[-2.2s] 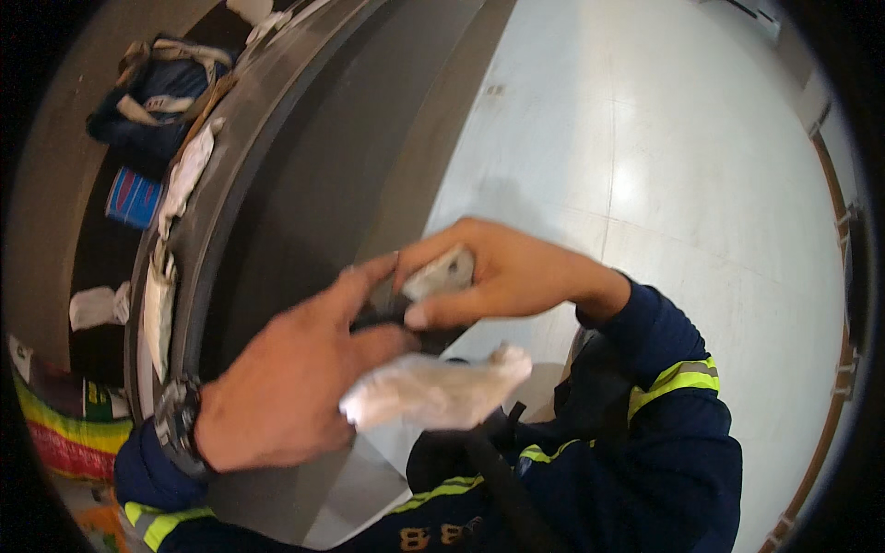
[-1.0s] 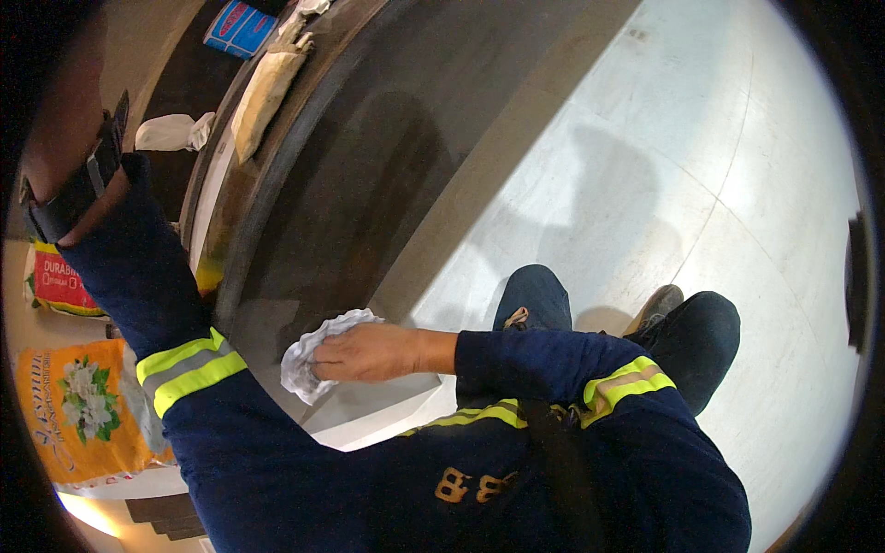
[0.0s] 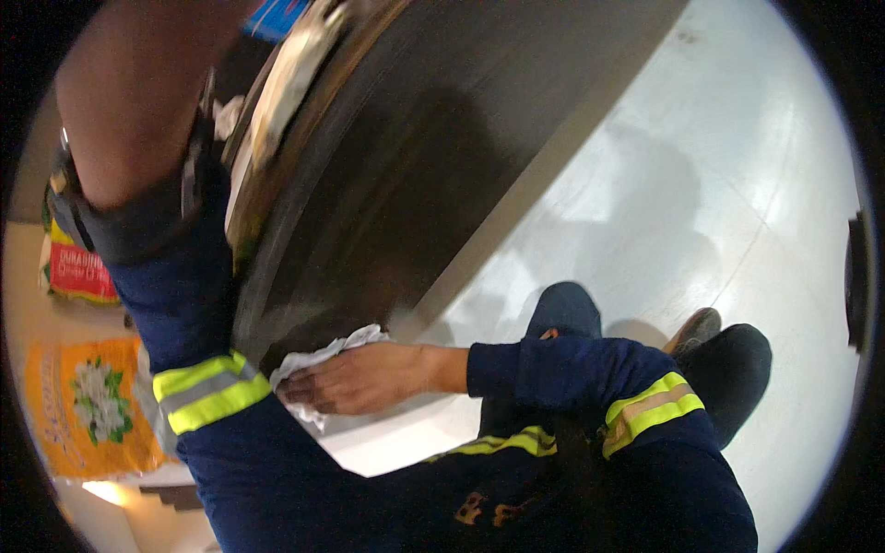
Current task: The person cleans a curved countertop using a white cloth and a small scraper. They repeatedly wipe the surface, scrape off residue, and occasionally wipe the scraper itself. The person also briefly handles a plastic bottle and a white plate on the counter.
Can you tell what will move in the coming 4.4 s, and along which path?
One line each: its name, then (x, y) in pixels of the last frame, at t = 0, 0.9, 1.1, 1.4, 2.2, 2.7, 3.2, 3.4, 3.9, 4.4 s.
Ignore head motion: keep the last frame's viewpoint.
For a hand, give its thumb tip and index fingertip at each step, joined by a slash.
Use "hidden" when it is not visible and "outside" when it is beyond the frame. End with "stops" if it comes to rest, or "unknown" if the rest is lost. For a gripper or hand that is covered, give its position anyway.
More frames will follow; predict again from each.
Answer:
crumpled white cloth: (321, 365) outside outside outside outside outside (536, 1) (451, 84) (542, 3) (663, 2)
flat metal scraper with whitish grip: hidden outside outside outside (610, 179) (587, 204) (564, 246) (560, 286) (562, 301) (588, 286)
right hand: (339, 403)/(307, 391) outside outside outside outside outside (479, 37)/outside (450, 167)/(409, 137) (501, 49)/outside outside

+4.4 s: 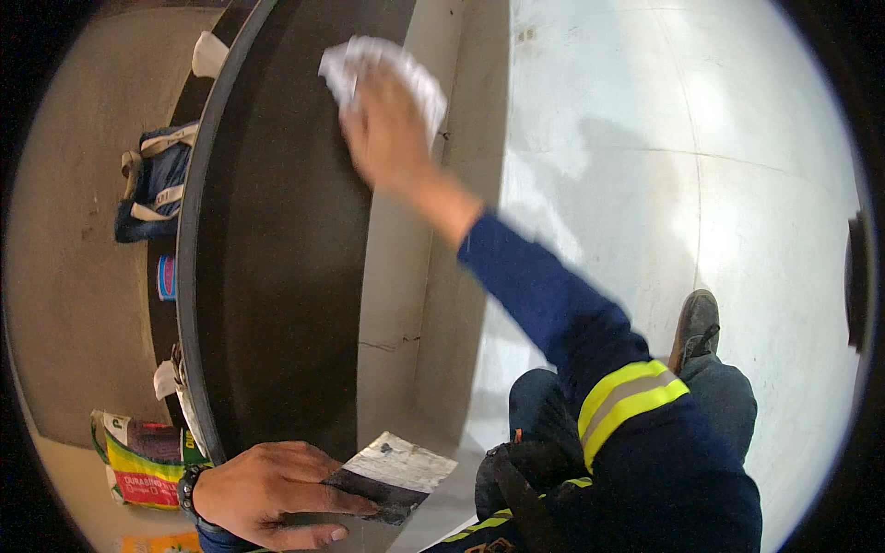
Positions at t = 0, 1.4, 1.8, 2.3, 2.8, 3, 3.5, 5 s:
crumpled white cloth: (383, 86) (338, 209) (353, 25) (305, 257) (319, 334) (341, 126) (271, 161) (339, 453)
flat metal scraper with whitish grip: (391, 477) (377, 460) (386, 454) (388, 457) (404, 494) (389, 467) (392, 449) (364, 366)
left hand: (347, 537)/(376, 512) (336, 520)/(361, 497) (331, 529)/(357, 505) (321, 523)/(352, 511) (337, 537)/(371, 520) (344, 526)/(374, 500) (342, 521)/(372, 491) (337, 466)/(341, 430)
right hand: (344, 129)/(346, 81) (319, 283)/(286, 244) (332, 52)/(324, 20) (304, 267)/(266, 234) (323, 355)/(284, 318) (331, 166)/(320, 126) (273, 224)/(232, 207) (328, 335)/(308, 234)

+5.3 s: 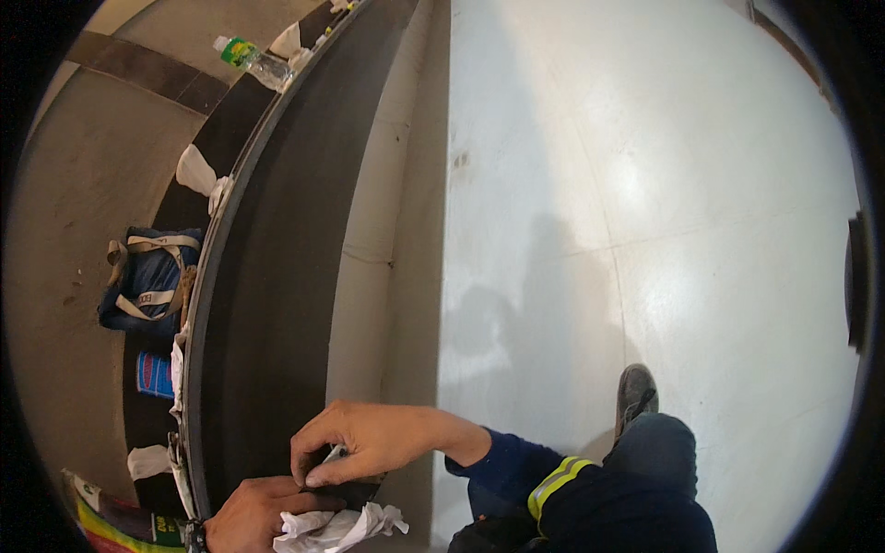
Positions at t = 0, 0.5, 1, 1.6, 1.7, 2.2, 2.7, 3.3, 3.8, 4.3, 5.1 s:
crumpled white cloth: (336, 529) (340, 524) (351, 544) (354, 544) (354, 543) (351, 543) (354, 543) (361, 548) stops
flat metal scraper with whitish grip: (348, 477) (421, 265) (329, 344) (335, 318) (335, 297) (374, 306) (366, 297) (359, 297) (360, 296) (345, 320) (344, 303)
left hand: (331, 535)/(337, 506) (331, 537)/(338, 502) (341, 552)/(346, 517) (332, 547)/(349, 517) (332, 546)/(349, 517) (331, 544)/(346, 518) (343, 549)/(354, 521) outside/(359, 523) outside/(360, 522) outside/(361, 523) outside/(363, 523)
right hand: (322, 483)/(304, 468) (404, 294)/(401, 280) (346, 359)/(330, 324) (353, 329)/(340, 300) (355, 323)/(340, 293) (369, 304)/(375, 302) (363, 287)/(375, 294) (356, 287)/(370, 292) (351, 286)/(367, 288) (359, 332)/(350, 306) (362, 323)/(341, 297)

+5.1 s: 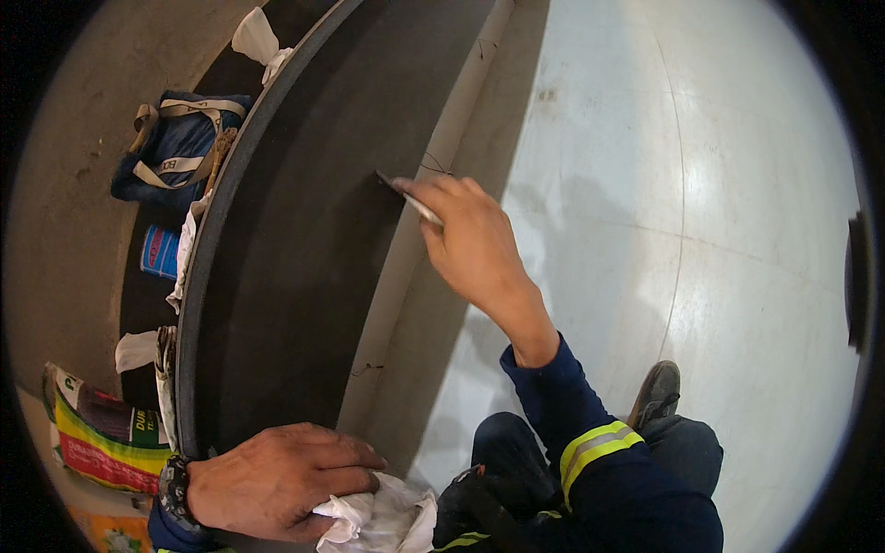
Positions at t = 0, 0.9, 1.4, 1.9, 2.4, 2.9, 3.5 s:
flat metal scraper with whitish grip: (409, 199) (398, 212) (397, 220) (406, 202) (409, 153) (442, 50) (304, 171)
left hand: (336, 523)/(379, 486) (349, 524)/(381, 488) (353, 530)/(376, 490) (350, 531)/(371, 489) (350, 531)/(373, 489) (352, 531)/(377, 490) (346, 527)/(371, 484)
right hand: (425, 229)/(407, 191) (422, 223)/(402, 189) (419, 225)/(405, 196) (422, 226)/(409, 197) (416, 192)/(404, 158) (448, 75)/(435, 59) (341, 164)/(325, 138)

